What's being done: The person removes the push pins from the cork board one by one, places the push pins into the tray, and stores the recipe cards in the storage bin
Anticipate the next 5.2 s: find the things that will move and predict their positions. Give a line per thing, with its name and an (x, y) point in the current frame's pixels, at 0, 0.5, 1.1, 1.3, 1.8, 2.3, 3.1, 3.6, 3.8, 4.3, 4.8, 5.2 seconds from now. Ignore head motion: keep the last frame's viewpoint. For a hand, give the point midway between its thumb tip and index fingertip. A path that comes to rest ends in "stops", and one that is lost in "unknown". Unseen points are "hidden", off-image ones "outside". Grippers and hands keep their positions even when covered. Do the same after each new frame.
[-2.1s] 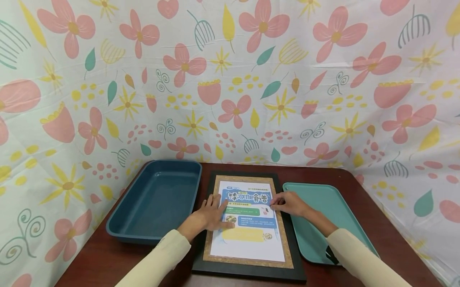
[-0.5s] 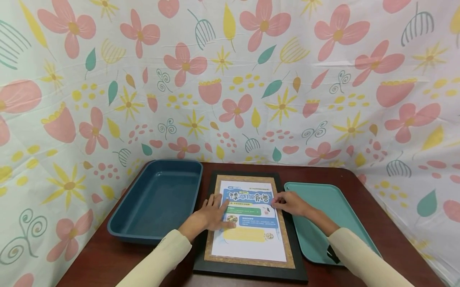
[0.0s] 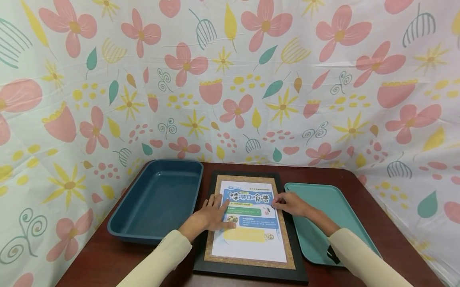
small dark blue push pin: (273, 205) (271, 204) (270, 204) (270, 204) (271, 204) (272, 204) (274, 201) (279, 197) (280, 197) (284, 196) (289, 198) (291, 199)
right hand: (280, 206) (279, 205) (278, 205) (278, 205) (279, 205) (279, 205) (282, 200) (286, 197) (288, 197) (292, 196) (296, 197) (299, 198)

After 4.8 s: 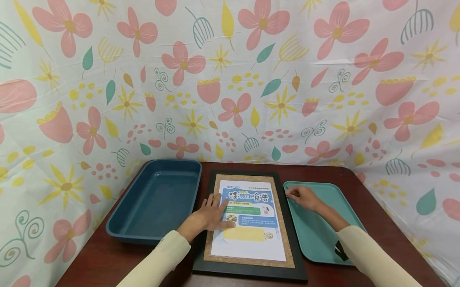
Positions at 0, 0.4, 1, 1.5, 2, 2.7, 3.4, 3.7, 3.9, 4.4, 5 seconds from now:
right hand: (295, 196) (298, 197) (299, 199) (301, 200) (301, 200) (292, 199) (282, 201) stops

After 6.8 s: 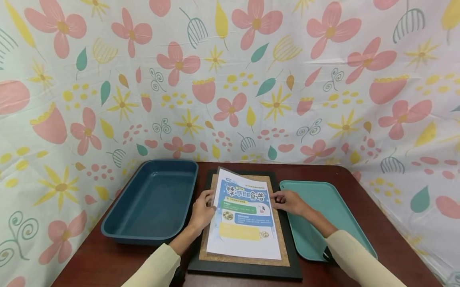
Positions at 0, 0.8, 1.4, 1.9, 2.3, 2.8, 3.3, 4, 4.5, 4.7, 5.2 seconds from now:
laminated recipe card: (244, 213) (244, 211) (241, 207) (234, 201) (225, 193) (212, 190) (193, 187) (168, 188) (153, 194) (151, 195) (152, 200)
left hand: (221, 198) (221, 198) (218, 193) (212, 186) (203, 180) (190, 179) (172, 176) (148, 177) (136, 181) (135, 182) (137, 186)

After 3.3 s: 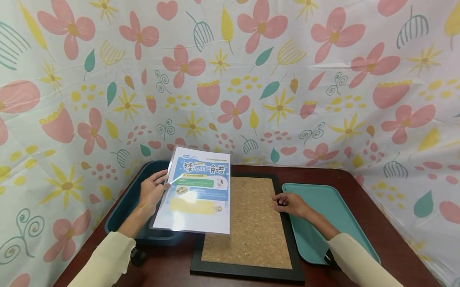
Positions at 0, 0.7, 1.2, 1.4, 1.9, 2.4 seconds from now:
laminated recipe card: (196, 188) (172, 188) (157, 194) (155, 195) (155, 200) (156, 204)
left hand: (176, 177) (151, 177) (140, 181) (139, 182) (141, 186) unknown

